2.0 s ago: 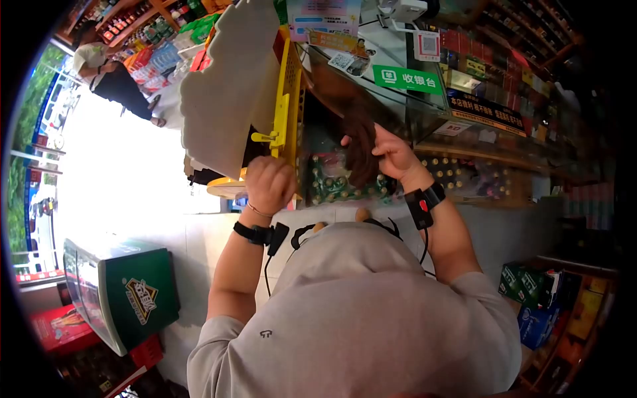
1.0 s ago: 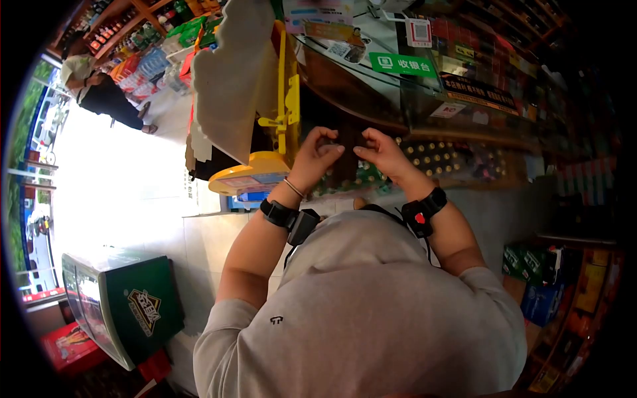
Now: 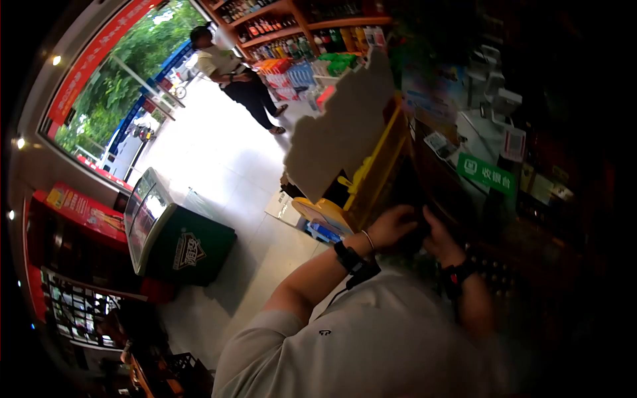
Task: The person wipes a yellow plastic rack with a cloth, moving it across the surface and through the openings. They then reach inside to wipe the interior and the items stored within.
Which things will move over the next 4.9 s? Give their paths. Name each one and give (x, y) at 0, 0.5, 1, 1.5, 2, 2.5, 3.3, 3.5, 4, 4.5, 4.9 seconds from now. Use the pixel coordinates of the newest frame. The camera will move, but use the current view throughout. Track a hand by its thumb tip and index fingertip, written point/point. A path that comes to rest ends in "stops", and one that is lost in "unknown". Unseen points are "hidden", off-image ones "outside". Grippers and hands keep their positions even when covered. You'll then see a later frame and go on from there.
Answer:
dark brown cloth: (416, 227) (417, 199) (412, 175) (398, 148) (397, 146) (395, 159) (393, 152) stops
left hand: (415, 224)/(414, 210) (359, 215)/(363, 212) (350, 201)/(354, 196) (345, 203)/(349, 199) (343, 205)/(348, 200) (345, 204)/(351, 199) (347, 202)/(353, 198) (348, 202)/(353, 198) stops
right hand: (425, 207)/(411, 207) (418, 208)/(420, 199) (412, 172)/(414, 181) (398, 154)/(401, 147) (400, 154)/(398, 143) (394, 148)/(396, 142) (396, 161)/(395, 149) (390, 156)/(393, 147) (393, 160)/(394, 148) (386, 162)/(389, 151) (386, 157)/(389, 147)

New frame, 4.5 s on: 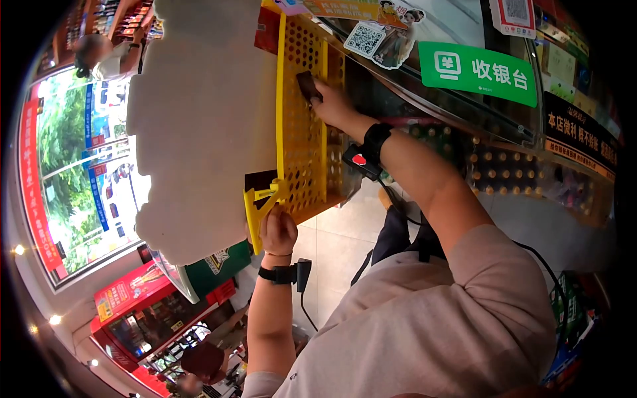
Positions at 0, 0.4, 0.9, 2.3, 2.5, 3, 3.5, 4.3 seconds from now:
dark brown cloth: (308, 87) (307, 87) (294, 82) (295, 67) (295, 65) (294, 70) (307, 96) (312, 88)
right hand: (311, 99)/(309, 80) (306, 96)/(304, 76) (304, 93)/(294, 75) (300, 72)/(293, 56) (306, 74)/(296, 60) (306, 80)/(293, 64) (294, 89)/(290, 74) (296, 63)/(301, 51)

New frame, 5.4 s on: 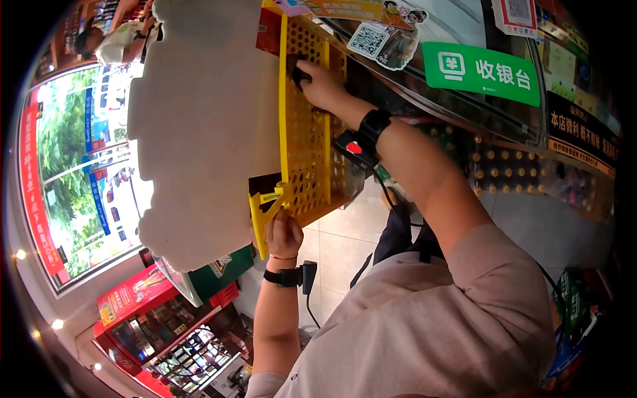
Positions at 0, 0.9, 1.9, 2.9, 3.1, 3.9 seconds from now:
dark brown cloth: (297, 72) (304, 64) (395, 238) (343, 208) (350, 201) (303, 52)
left hand: (283, 216)/(286, 209) (285, 218)/(282, 216) (386, 259)/(385, 230) (344, 205)/(337, 184) (338, 196)/(339, 177) (314, 51)/(296, 53)
right hand: (300, 81)/(297, 61) (303, 68)/(297, 47) (420, 243)/(404, 225) (401, 108)/(419, 105) (397, 83)/(414, 84) (394, 82)/(409, 85)

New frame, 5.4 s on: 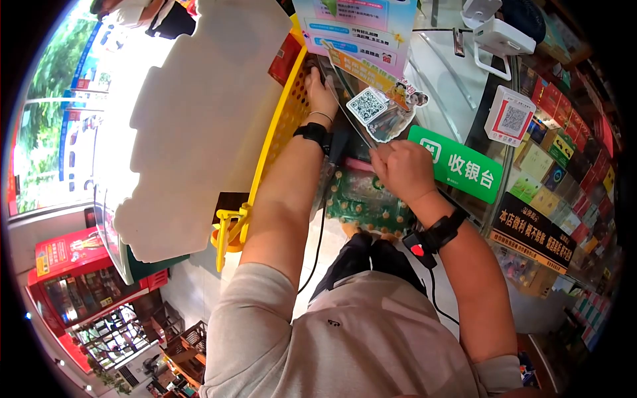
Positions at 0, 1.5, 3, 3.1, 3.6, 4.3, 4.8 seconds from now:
dark brown cloth: (317, 70) (323, 109) (321, 95) (320, 93) (321, 93) (321, 85) (321, 83)
left hand: (329, 77)/(316, 65) (332, 121)/(317, 109) (335, 109)/(323, 98) (334, 108)/(322, 97) (336, 104)/(323, 98) (335, 97)/(325, 93) (341, 90)/(325, 89)

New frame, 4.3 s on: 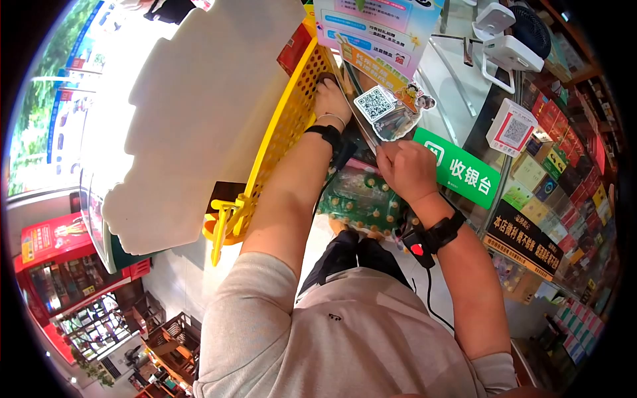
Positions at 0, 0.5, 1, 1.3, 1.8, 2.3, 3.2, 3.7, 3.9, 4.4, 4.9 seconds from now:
dark brown cloth: (326, 79) (326, 77) (324, 76) (324, 71) (322, 72) (321, 68) (321, 67) (320, 114) (328, 140) (307, 124) (323, 119)
left hand: (339, 92)/(330, 87) (346, 86)/(329, 83) (337, 92)/(329, 86) (348, 83)/(328, 78) (348, 83)/(326, 78) (342, 84)/(325, 76) (337, 82)/(325, 75) (333, 130)/(322, 117) (333, 154)/(320, 134) (319, 140)/(303, 125) (325, 121)/(303, 109)

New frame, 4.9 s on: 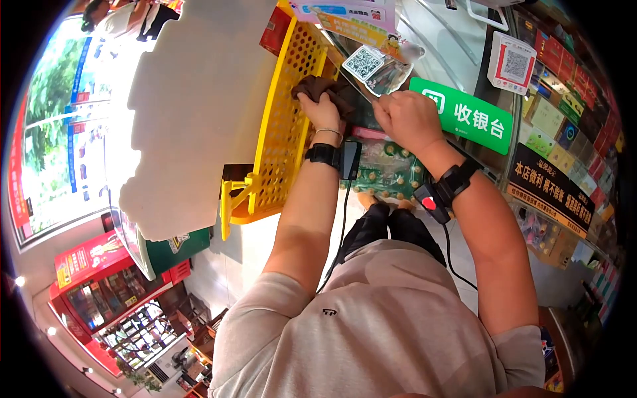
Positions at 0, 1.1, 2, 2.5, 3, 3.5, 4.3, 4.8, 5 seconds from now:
dark brown cloth: (320, 91) (310, 107) (334, 170) (334, 144) (305, 109) (298, 107) (298, 116) (320, 137) (338, 149)
left hand: (322, 92)/(300, 85) (321, 117)/(300, 102) (328, 177)/(328, 155) (303, 161)/(283, 142) (288, 149)/(269, 126) (291, 152)/(269, 127) (289, 154)/(270, 126) stops
right hand: (379, 105)/(390, 112) (380, 104)/(391, 113) (353, 171)/(352, 169) (344, 122)/(339, 118) (293, 126)/(292, 111) (300, 124)/(289, 116) (284, 134)/(284, 111) (314, 146)/(312, 132) (343, 133)/(338, 122)

